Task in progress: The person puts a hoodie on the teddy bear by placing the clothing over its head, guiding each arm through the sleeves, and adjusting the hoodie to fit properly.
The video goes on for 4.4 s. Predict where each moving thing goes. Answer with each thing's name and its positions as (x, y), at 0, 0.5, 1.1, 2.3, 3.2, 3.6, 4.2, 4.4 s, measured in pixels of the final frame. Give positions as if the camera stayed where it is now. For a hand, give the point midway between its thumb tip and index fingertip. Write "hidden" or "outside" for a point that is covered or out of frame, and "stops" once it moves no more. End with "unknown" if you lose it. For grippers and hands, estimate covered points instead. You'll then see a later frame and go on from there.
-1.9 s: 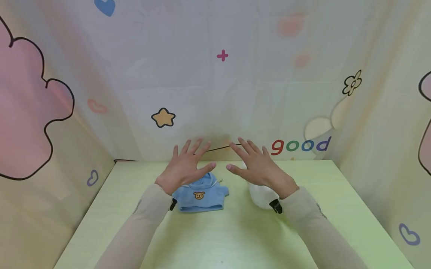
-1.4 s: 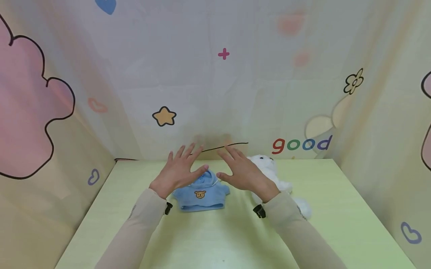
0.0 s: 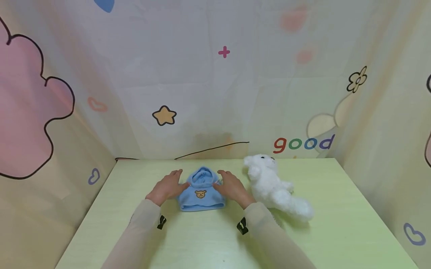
small blue hoodie: (201, 191) (201, 191) (202, 193) (206, 175) (239, 154) (258, 152) (275, 161) (279, 166)
left hand: (190, 174) (189, 180) (189, 183) (192, 166) (217, 145) (235, 142) (253, 146) (259, 151)
right hand: (217, 175) (219, 179) (222, 183) (226, 162) (262, 145) (280, 144) (294, 153) (295, 159)

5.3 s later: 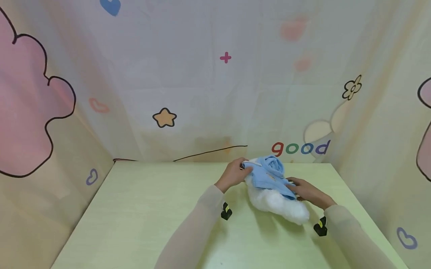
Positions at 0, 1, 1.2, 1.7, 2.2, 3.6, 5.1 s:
small blue hoodie: (271, 176) (234, 179) (229, 182) (227, 184) (228, 184) (227, 183) (224, 149)
white teddy bear: (272, 197) (237, 202) (233, 205) (230, 206) (230, 201) stops
left hand: (252, 164) (216, 168) (212, 171) (208, 170) (222, 189) (220, 184) (220, 152)
right hand: (282, 180) (253, 181) (249, 182) (247, 182) (247, 175) (238, 184) (232, 151)

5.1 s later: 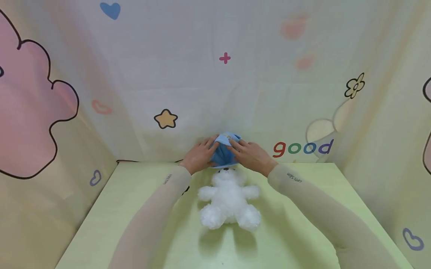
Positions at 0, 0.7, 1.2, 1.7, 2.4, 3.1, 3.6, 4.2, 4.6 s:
small blue hoodie: (225, 149) (227, 152) (227, 157) (227, 158) (228, 161) (228, 163) (228, 164) (228, 169) (227, 168)
left hand: (221, 153) (222, 156) (222, 160) (223, 164) (226, 173) (225, 174) (224, 176) (221, 178) (219, 178)
right hand: (233, 151) (237, 156) (236, 161) (237, 165) (236, 171) stops

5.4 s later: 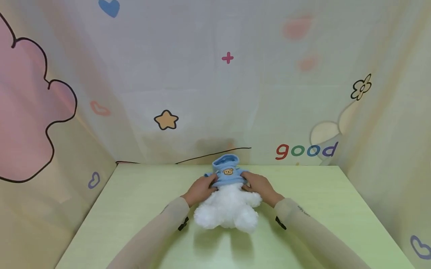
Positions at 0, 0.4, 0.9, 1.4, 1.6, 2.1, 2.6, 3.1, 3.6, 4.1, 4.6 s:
small blue hoodie: (228, 171) (225, 171) (228, 172) (227, 172) (227, 173) (228, 173) (227, 173) (229, 173) (228, 177) (230, 179) (229, 182)
left hand: (219, 184) (218, 184) (220, 180) (216, 185) (218, 185) (222, 177) (218, 184) (224, 182) (223, 191) (227, 187) (224, 192)
right hand: (242, 180) (240, 179) (244, 181) (244, 180) (242, 182) (240, 181) (243, 180) (239, 181) (239, 187) (240, 185) (239, 190)

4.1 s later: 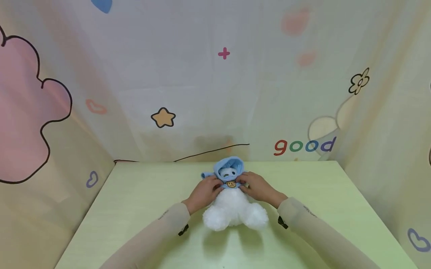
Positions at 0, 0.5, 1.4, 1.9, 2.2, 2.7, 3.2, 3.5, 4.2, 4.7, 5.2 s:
small blue hoodie: (229, 176) (227, 179) (226, 173) (231, 160) (229, 159) (239, 181) (219, 166) (222, 164) (227, 165) (228, 169) (227, 165)
white teddy bear: (232, 203) (230, 205) (228, 203) (221, 196) (220, 196) (220, 200) (227, 199) (228, 198) (229, 198) (229, 198) (230, 195)
left hand: (225, 184) (223, 190) (217, 187) (210, 175) (212, 172) (216, 178) (221, 181) (217, 176) (222, 168) (222, 172) (220, 164)
right hand: (238, 182) (238, 187) (235, 190) (231, 179) (230, 178) (241, 175) (237, 175) (241, 171) (237, 166) (237, 168) (240, 163)

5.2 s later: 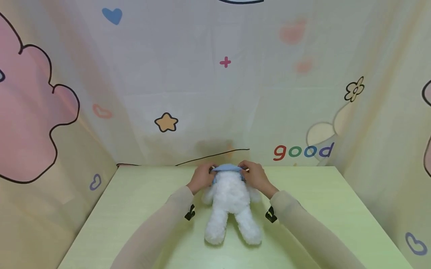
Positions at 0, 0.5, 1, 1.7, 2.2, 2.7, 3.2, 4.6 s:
small blue hoodie: (228, 169) (228, 171) (226, 173) (228, 178) (228, 181) (229, 180) (229, 181) (228, 176)
left hand: (220, 167) (221, 171) (219, 173) (224, 189) (222, 193) (222, 193) (222, 195) (222, 165)
right hand: (240, 166) (237, 170) (235, 175) (238, 189) (241, 193) (240, 194) (240, 195) (236, 164)

